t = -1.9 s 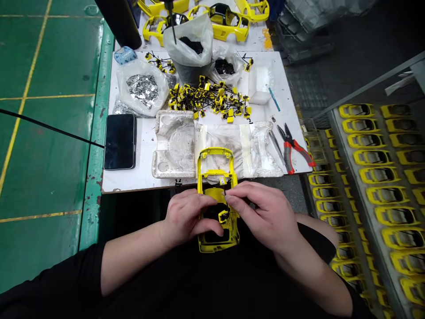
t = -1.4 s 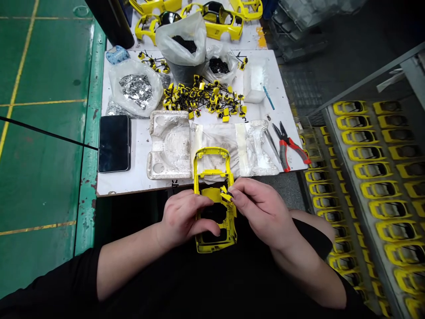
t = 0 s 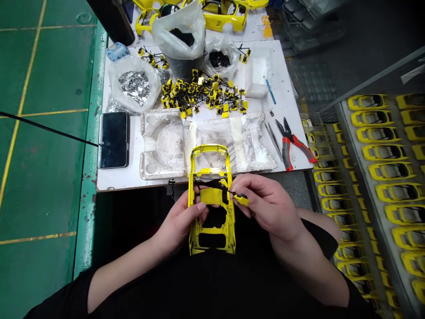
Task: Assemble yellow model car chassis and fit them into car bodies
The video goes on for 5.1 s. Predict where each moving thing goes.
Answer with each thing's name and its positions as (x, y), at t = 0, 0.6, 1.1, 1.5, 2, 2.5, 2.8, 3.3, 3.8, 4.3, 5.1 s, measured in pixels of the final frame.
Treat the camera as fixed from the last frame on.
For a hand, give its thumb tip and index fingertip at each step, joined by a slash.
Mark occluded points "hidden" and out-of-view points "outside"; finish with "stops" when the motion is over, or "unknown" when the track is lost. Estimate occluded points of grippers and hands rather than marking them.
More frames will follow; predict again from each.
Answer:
yellow model car body shell: (211, 199) (261, 224) (294, 256) (292, 266) (296, 273) (291, 269) (296, 266) (297, 272) (299, 268) (292, 265) (292, 262)
black rod with yellow headlight pieces: (222, 189) (303, 231) (333, 212) (308, 208) (307, 207) (297, 203) (301, 204) (302, 208) (303, 202) (298, 201) (298, 200)
left hand: (207, 202)/(210, 192) (243, 188)/(264, 192) (284, 221)/(299, 216) (282, 219)/(301, 231) (294, 212)/(304, 219) (297, 204)/(297, 205) (308, 205)/(306, 204) (312, 211)/(278, 187) (307, 205)/(281, 187) (298, 203)/(280, 186) (303, 203)/(284, 185)
right hand: (236, 188)/(233, 198) (315, 220)/(303, 225) (361, 230)/(358, 231) (330, 214)/(317, 208) (324, 224)/(308, 221) (321, 227)/(303, 223) (332, 214)/(313, 193) (329, 222)/(305, 207) (338, 221)/(307, 199) (328, 212)/(302, 198) (324, 208)/(305, 193)

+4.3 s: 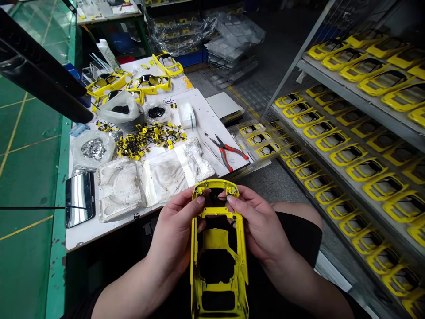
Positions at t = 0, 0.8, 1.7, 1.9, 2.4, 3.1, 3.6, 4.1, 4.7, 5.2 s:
yellow model car body shell: (218, 248) (219, 246) (219, 244) (219, 244) (219, 243) (217, 243) (193, 237) (179, 225) (174, 218) (175, 221)
black rod with yellow headlight pieces: (216, 196) (217, 195) (217, 194) (216, 194) (216, 194) (214, 194) (190, 192) (176, 184) (170, 180) (170, 182)
left hand: (210, 197)/(206, 189) (212, 196)/(206, 187) (209, 195)/(207, 188) (210, 195)/(207, 188) (211, 196)/(208, 189) (205, 198)/(205, 190) (182, 197)/(182, 187) (167, 186)/(169, 181) (158, 180)/(172, 178) (157, 180)/(173, 179)
right hand: (229, 196)/(224, 192) (231, 195)/(228, 188) (230, 193)/(227, 187) (229, 192)/(227, 187) (228, 193)/(225, 189) (229, 194)/(225, 189) (201, 188)/(202, 182) (189, 181)/(193, 171) (157, 124)/(160, 122) (128, 109)/(128, 111)

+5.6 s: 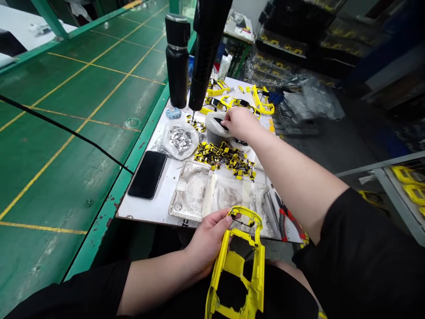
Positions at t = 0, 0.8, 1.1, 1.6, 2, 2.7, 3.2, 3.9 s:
yellow model car body shell: (239, 266) (240, 258) (240, 259) (240, 259) (239, 260) (241, 273) (246, 271) (245, 270)
black rod with yellow headlight pieces: (243, 222) (243, 224) (243, 224) (243, 225) (243, 225) (246, 223) (251, 224) (250, 223)
black electric screwdriver: (208, 44) (208, 44) (242, 44) outside (230, 6) (345, 156) (343, 172) (325, 175)
small black screw: hidden (219, 121) (215, 126) (197, 127) hidden hidden hidden hidden
left hand: (237, 216)/(239, 217) (239, 218)/(239, 218) (240, 219)/(239, 217) (240, 218)/(239, 217) (238, 218)/(236, 217) (242, 219)/(238, 217) (247, 218)/(242, 219) (247, 219)/(242, 224)
right hand: (223, 124)/(225, 125) (221, 125)/(221, 119) (213, 131)/(214, 124) (192, 129)/(195, 122) (197, 101)/(210, 71) (302, 198)/(293, 164) (337, 196)/(294, 171) (303, 197)/(284, 177)

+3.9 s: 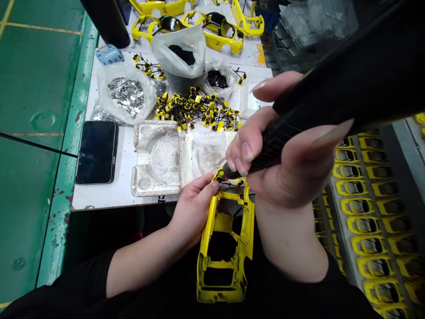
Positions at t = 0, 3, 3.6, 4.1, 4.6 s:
yellow model car body shell: (226, 236) (226, 238) (226, 238) (229, 239) (242, 238)
black rod with yellow headlight pieces: (231, 184) (228, 184) (228, 184) (233, 185) (255, 188)
left hand: (227, 181)/(222, 187) (224, 181)/(217, 197) (225, 181)/(223, 187) (227, 181)/(228, 177) (243, 189)/(240, 178)

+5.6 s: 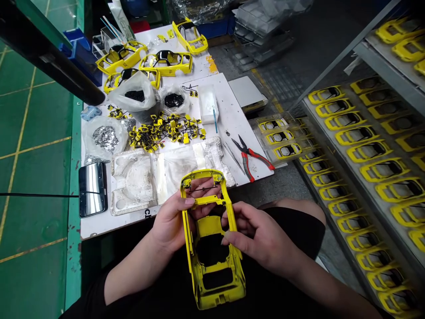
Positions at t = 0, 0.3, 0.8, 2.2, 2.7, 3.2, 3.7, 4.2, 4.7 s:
yellow model car body shell: (211, 236) (213, 237) (214, 241) (216, 247) (208, 248) (182, 257) stops
black rod with yellow headlight pieces: (203, 187) (205, 187) (206, 189) (208, 193) (200, 196) (169, 203) (164, 204) stops
left hand: (198, 200)/(209, 180) (201, 201)/(210, 182) (202, 204)/(212, 184) (204, 210)/(216, 188) (187, 208)/(209, 188) (140, 223)/(183, 194) (142, 224)/(180, 196) (141, 225)/(181, 197) (148, 224)/(179, 197)
right hand: (223, 238)/(221, 221) (225, 238)/(224, 223) (228, 242)/(227, 226) (231, 249)/(228, 231) (223, 245)/(219, 228) (197, 243)/(195, 230) (191, 237)/(192, 228) (194, 238)/(195, 227) (196, 237)/(195, 233)

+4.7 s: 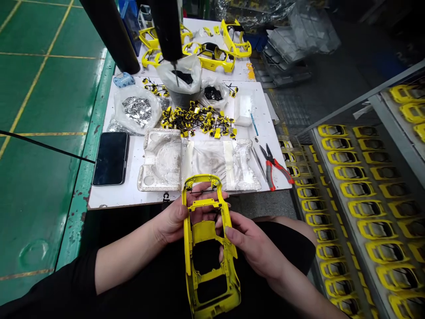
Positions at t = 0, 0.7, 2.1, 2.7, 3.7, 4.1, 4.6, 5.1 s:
yellow model car body shell: (209, 244) (203, 235) (197, 229) (198, 224) (198, 228) (198, 229) (197, 235) (197, 239)
black electric screwdriver: (167, 27) (167, 27) (167, 27) (167, 27) hidden hidden outside (294, 121)
small black screw: hidden hidden hidden (169, 64) (160, 87) (121, 78) (148, 124) (185, 187)
left hand: (188, 205)/(212, 186) (183, 205)/(209, 183) (180, 201)/(206, 188) (184, 198)/(207, 189) (181, 199)/(208, 188) stops
right hand: (224, 230)/(215, 226) (239, 196)/(234, 201) (179, 77)/(186, 75) (166, 67)/(169, 62) (151, 93)/(154, 86) (102, 81)/(119, 66) unknown

